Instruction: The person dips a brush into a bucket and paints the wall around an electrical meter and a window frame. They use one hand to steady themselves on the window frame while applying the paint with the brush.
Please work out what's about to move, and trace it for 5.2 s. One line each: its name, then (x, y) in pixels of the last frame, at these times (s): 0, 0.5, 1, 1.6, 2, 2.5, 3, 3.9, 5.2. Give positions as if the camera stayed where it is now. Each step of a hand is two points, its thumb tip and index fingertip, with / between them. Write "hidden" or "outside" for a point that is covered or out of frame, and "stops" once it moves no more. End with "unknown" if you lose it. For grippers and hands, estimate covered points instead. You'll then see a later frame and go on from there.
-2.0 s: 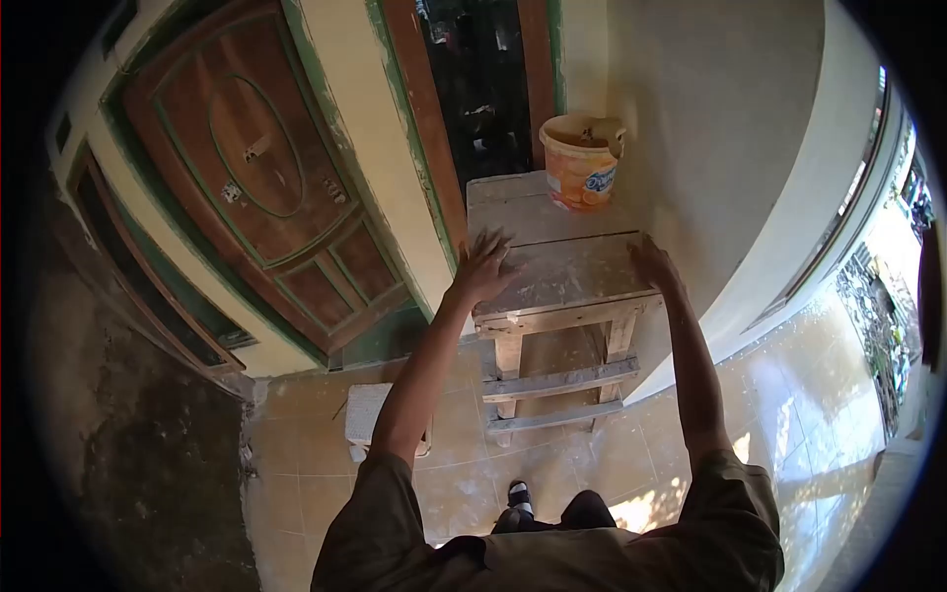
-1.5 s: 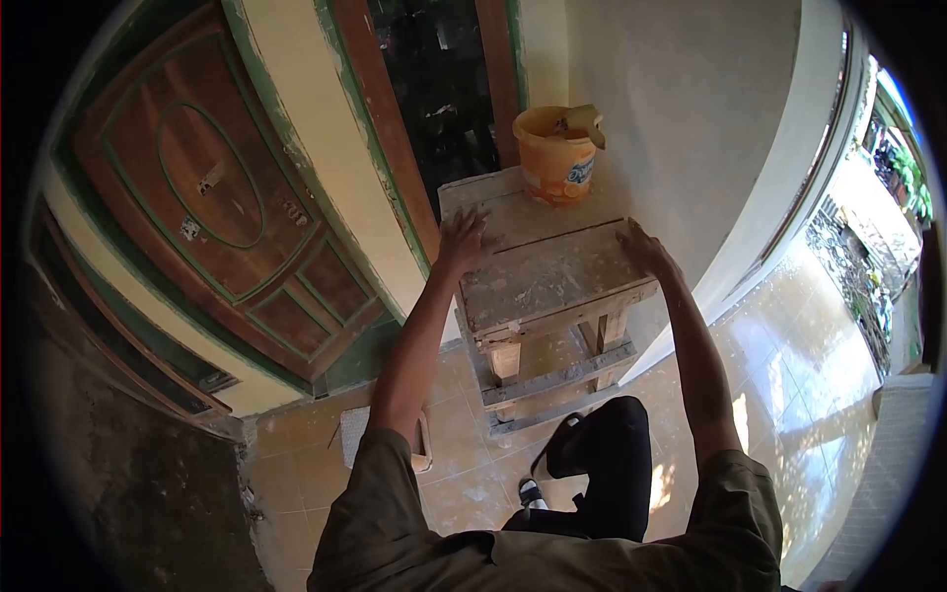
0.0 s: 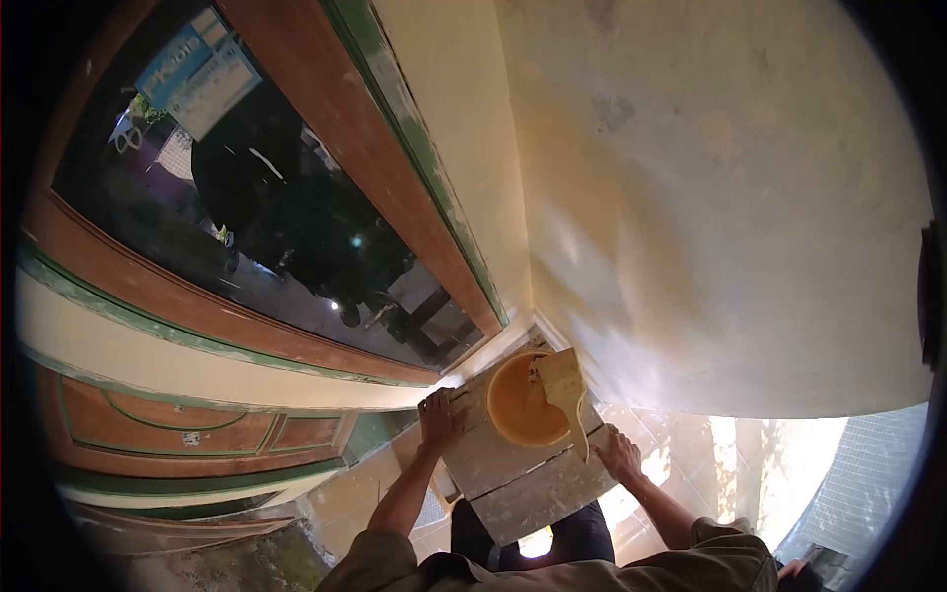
wide cream paint brush: (564, 388) (564, 388) (564, 388) (582, 396) (558, 393) (536, 381) (532, 381) (538, 382) (569, 429)
left hand: (467, 409)/(450, 391) (469, 383)/(455, 373) (531, 376)/(519, 360) (534, 402)/(519, 376) (516, 441)/(506, 413) (513, 447)/(501, 388) (512, 446)/(501, 388) (510, 444)/(499, 387) (512, 443)/(492, 382)
right hand: (592, 448)/(611, 425) (589, 444)/(611, 424) (594, 399)/(594, 400) (603, 420)/(606, 412) (578, 401)/(582, 398) (537, 382)/(542, 371) (535, 386)/(537, 375) (540, 384)/(547, 375) (595, 462)/(595, 445)

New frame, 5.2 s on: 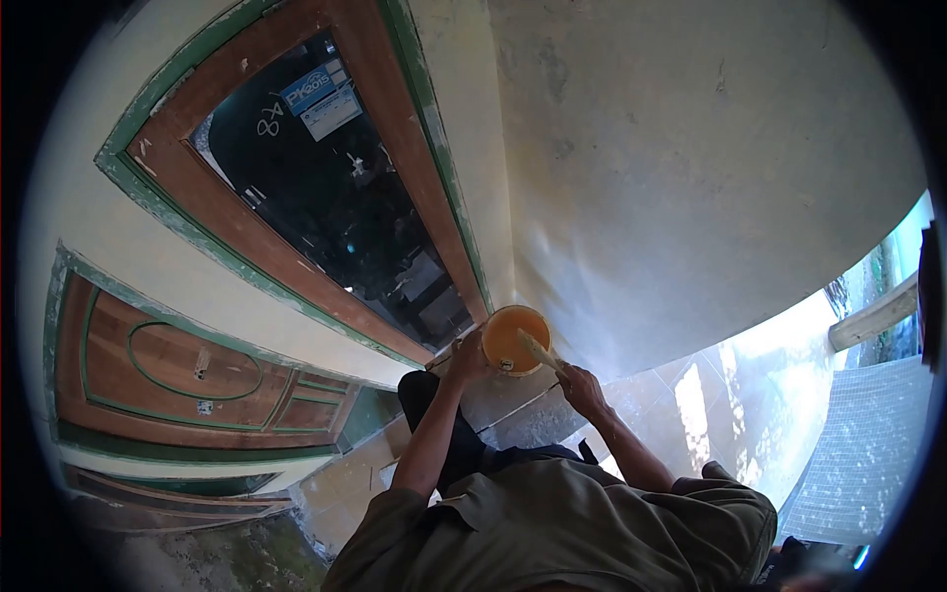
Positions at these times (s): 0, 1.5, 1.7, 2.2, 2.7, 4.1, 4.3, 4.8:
wide cream paint brush: (540, 352) (543, 344) (544, 343) (542, 346) (546, 348) (548, 346) (551, 347) (547, 331)
left hand: (500, 372)/(485, 326) (498, 373)/(489, 330) (499, 373)/(488, 330) (501, 373)/(489, 329) (499, 372)/(491, 329) (477, 329)/(476, 299) (351, 125)/(349, 114) outside

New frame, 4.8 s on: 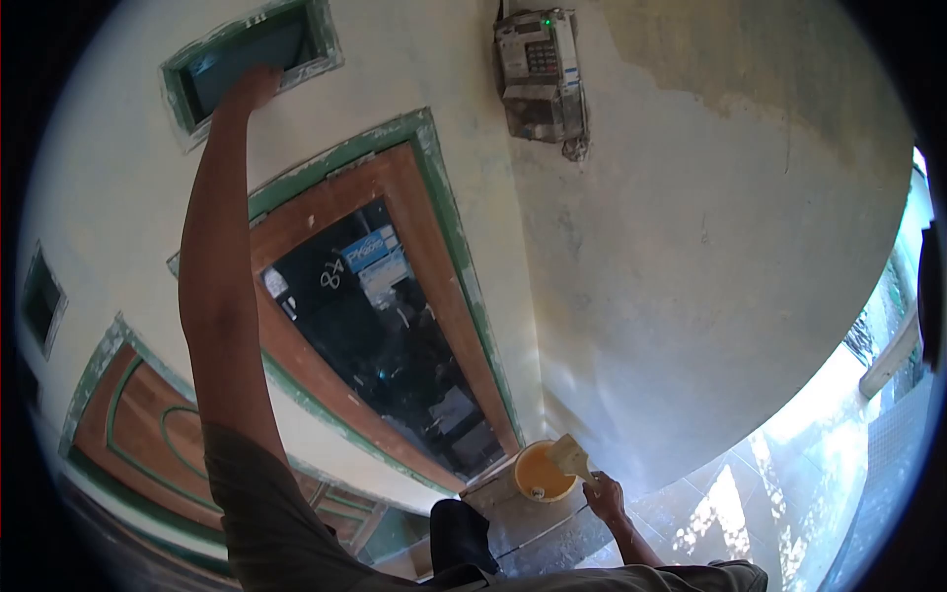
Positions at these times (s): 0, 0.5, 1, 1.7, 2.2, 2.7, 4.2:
wide cream paint brush: (573, 460) (563, 459) (527, 355) outside outside hidden hidden
left hand: (280, 69)/(272, 70) (294, 67)/(277, 80) (293, 73)/(286, 95) (293, 75)/(285, 94) (308, 59)/(304, 77) outside unknown
right hand: (585, 486)/(590, 477) (576, 486)/(582, 476) (532, 406)/(551, 394) outside outside outside unknown

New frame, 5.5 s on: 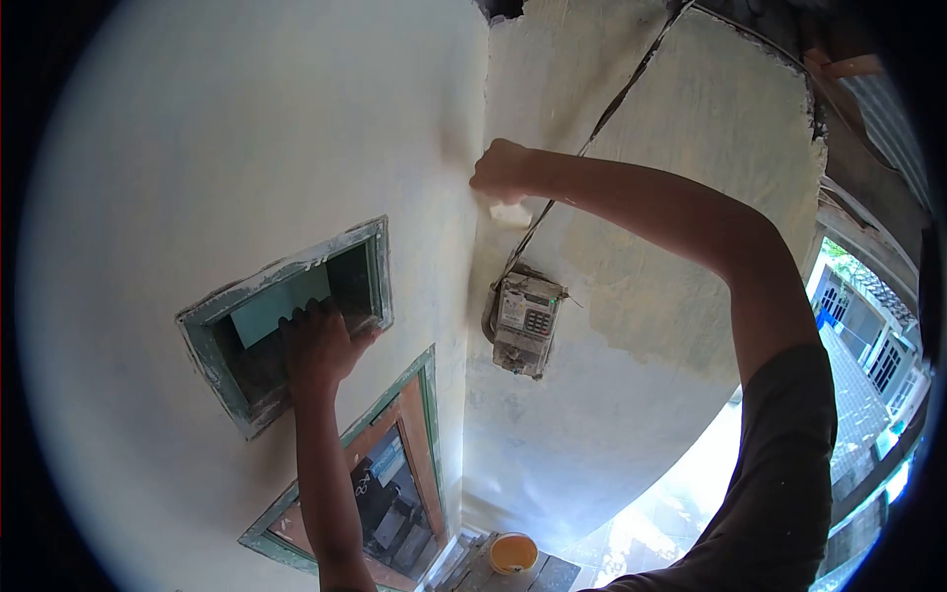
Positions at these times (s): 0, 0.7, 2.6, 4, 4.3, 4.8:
right hand: (509, 193)/(497, 181) outside outside unknown

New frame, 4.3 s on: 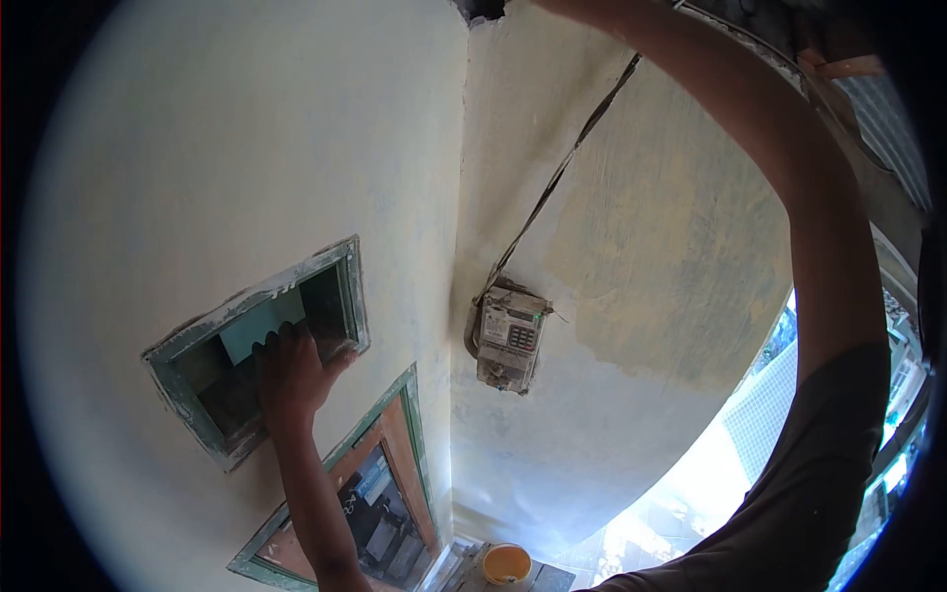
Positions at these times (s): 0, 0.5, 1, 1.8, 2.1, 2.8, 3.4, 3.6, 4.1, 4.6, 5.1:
wide cream paint brush: hidden hidden (495, 141) (508, 39) (499, 10) (482, 47) (484, 57) (481, 112) (467, 273) (468, 167) (484, 90)
right hand: outside (490, 180)/(490, 179) (493, 117)/(487, 109) (540, 42)/(546, 28) (533, 10)/(530, 6) (475, 75)/(471, 83) (470, 75)/(463, 88) (464, 135)/(453, 152) (448, 288)/(442, 296) (462, 124)/(471, 124) outside/(511, 6)

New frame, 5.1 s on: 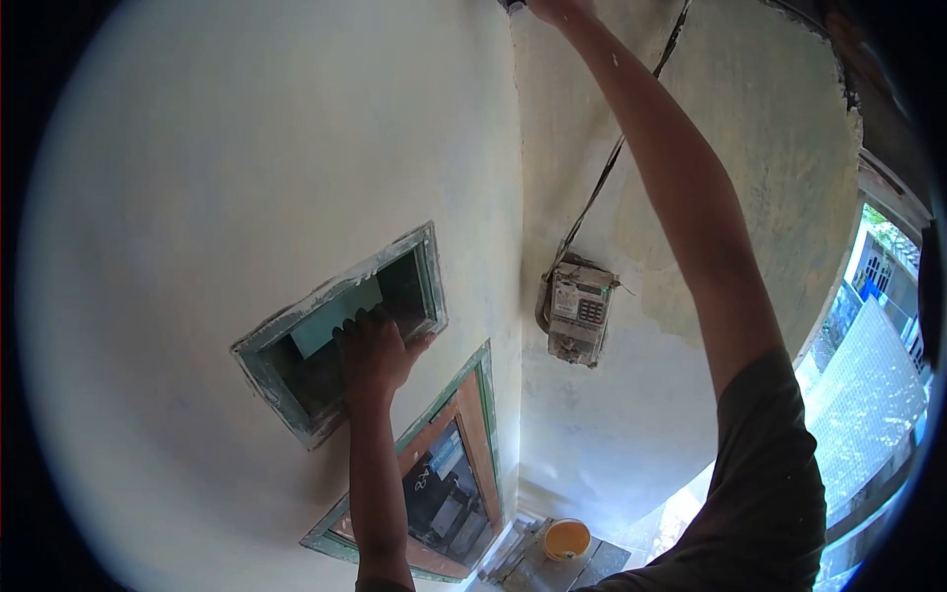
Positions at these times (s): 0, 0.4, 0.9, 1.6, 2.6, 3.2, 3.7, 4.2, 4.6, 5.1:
wide cream paint brush: (533, 74) (536, 13) (539, 25) (530, 201) hidden hidden (557, 98) (545, 106) (536, 113) (532, 354)
right hand: outside outside (540, 52)/(542, 47) (533, 237)/(529, 235) (539, 44)/(542, 43) (533, 250)/(525, 242) (536, 66)/(534, 62) outside (538, 173)/(539, 157) (566, 387)/(561, 368)

